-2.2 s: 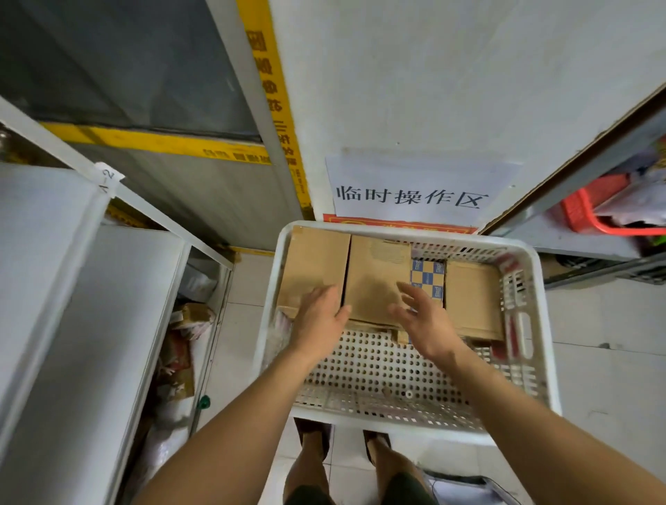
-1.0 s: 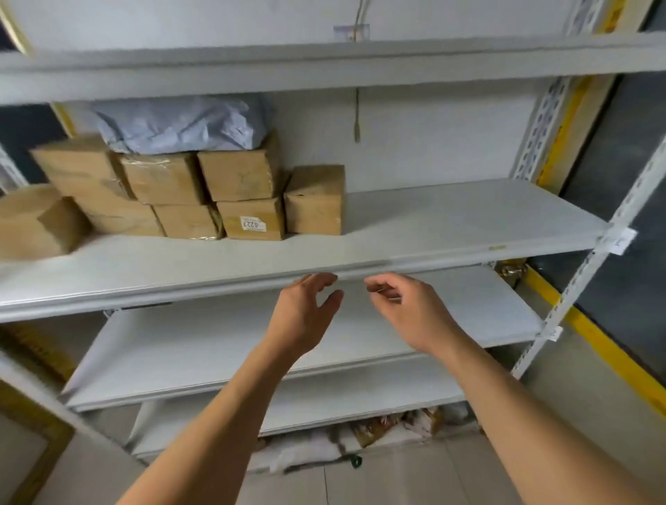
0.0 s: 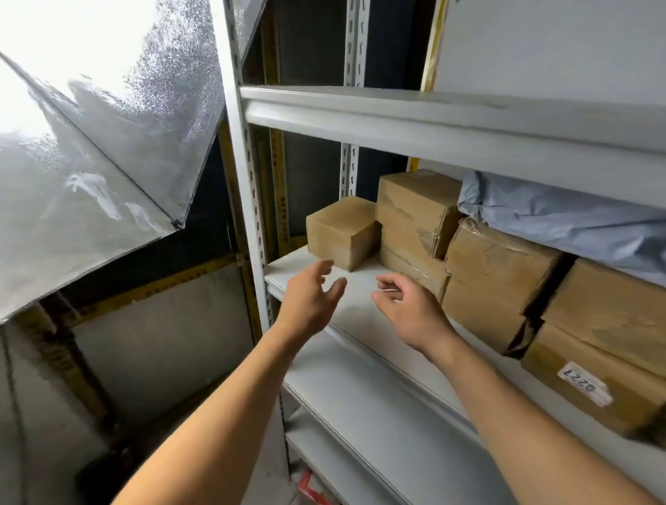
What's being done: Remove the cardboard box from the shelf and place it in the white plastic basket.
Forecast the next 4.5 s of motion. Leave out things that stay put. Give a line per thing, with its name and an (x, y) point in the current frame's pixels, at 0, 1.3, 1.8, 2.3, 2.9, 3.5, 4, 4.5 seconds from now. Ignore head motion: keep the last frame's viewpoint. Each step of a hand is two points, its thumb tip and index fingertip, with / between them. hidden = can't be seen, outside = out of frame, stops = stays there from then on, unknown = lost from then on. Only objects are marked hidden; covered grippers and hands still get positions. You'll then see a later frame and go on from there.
plain brown cardboard box: (343, 231) (331, 227) (385, 274) (449, 356) hidden hidden hidden hidden
left hand: (346, 275)/(333, 258) (323, 249)/(303, 228) (364, 309)/(342, 271) (418, 409)/(393, 343) outside unknown
right hand: (376, 289)/(377, 274) (346, 258)/(357, 238) (414, 325)/(421, 289) (485, 420)/(510, 376) unknown

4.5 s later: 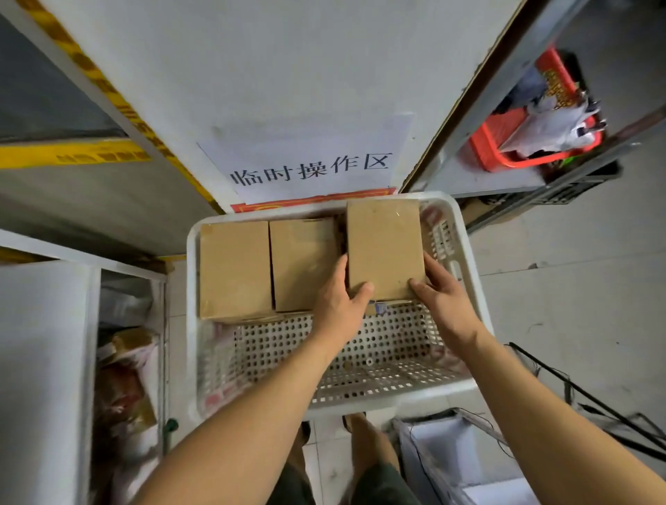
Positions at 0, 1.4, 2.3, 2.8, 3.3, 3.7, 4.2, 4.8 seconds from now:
left hand: (372, 282)/(346, 253) (155, 319)/(150, 304) unknown
right hand: (412, 284)/(417, 255) (232, 301)/(222, 277) unknown

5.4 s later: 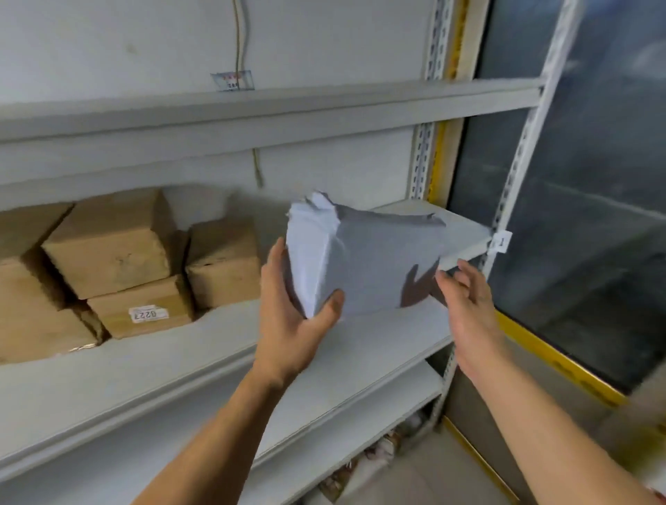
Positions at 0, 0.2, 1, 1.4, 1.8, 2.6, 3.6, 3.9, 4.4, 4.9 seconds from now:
gray plastic mailer package: (362, 260) (441, 299) outside outside outside outside outside outside stops
left hand: (342, 295)/(291, 241) (423, 338)/(403, 272) (655, 483)/(642, 488) outside outside outside outside outside outside (525, 389)/(510, 371)
right hand: (439, 269)/(452, 255) (501, 282)/(487, 282) outside outside outside outside outside outside outside (586, 407)/(571, 389)

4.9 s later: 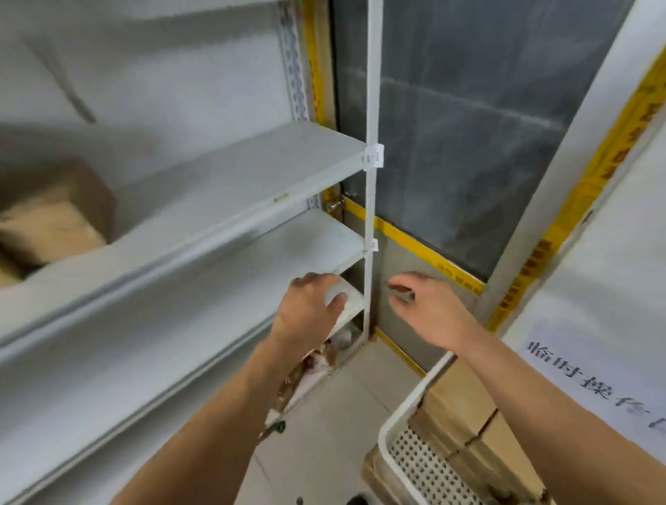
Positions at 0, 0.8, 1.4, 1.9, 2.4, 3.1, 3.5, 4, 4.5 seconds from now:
cardboard box with scuffed edge: (57, 213) (57, 213) (57, 213) (68, 203) (68, 179) (282, 226) (450, 318) (498, 361) (491, 361)
left hand: (342, 290)/(338, 277) (7, 282)/outside (38, 230)/outside (13, 201)/(20, 217) (31, 202)/(17, 185) (253, 255)/(255, 221) (417, 329)/(416, 298) (469, 367)/(469, 346) (464, 365)/(463, 346)
right hand: (390, 297)/(385, 284) (52, 269)/(54, 242) (51, 217)/(42, 184) (59, 180)/(78, 192) (90, 194)/(96, 176) (309, 266)/(320, 238) (463, 356)/(481, 334) (499, 397)/(515, 385) (488, 392)/(507, 393)

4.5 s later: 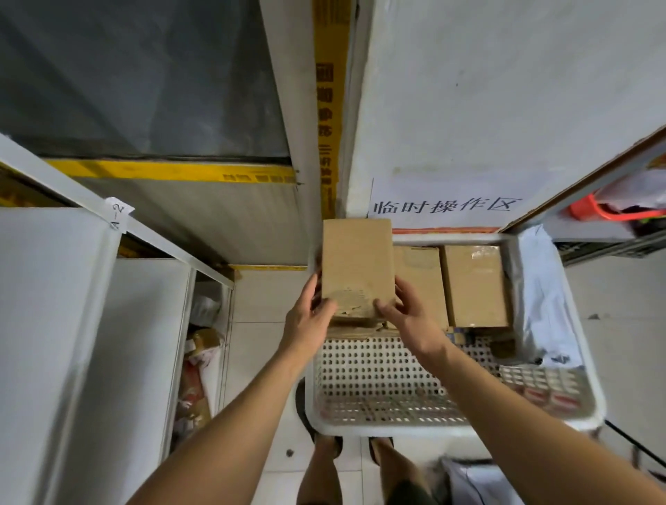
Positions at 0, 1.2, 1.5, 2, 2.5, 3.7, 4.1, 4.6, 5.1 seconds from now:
cardboard box with tape patch: hidden hidden hidden hidden hidden hidden hidden (219, 367) (512, 257)
left hand: (336, 294)/(320, 267) outside unknown
right hand: (374, 302)/(386, 277) outside unknown

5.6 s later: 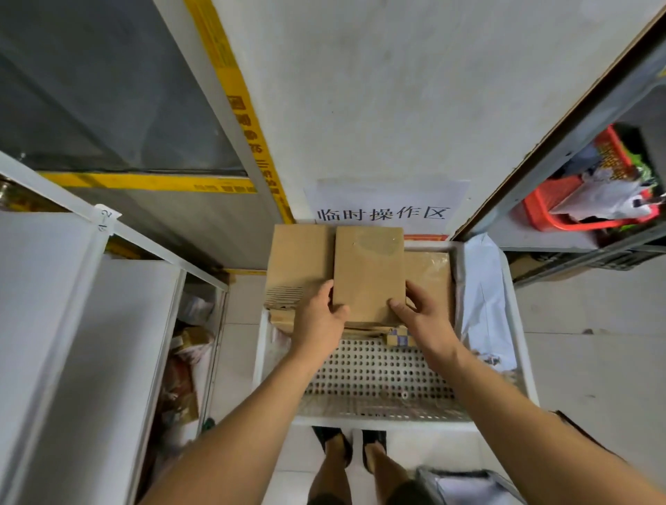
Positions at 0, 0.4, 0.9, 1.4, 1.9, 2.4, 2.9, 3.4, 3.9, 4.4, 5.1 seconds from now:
cardboard box with tape patch: (369, 274) (365, 278) (347, 305) stops
left hand: (345, 304)/(331, 279) (338, 309)/(332, 279) (312, 298)/(304, 280) outside unknown
right hand: (395, 302)/(394, 284) (385, 303)/(391, 286) (363, 295)/(364, 275) (82, 384)/(68, 367) unknown

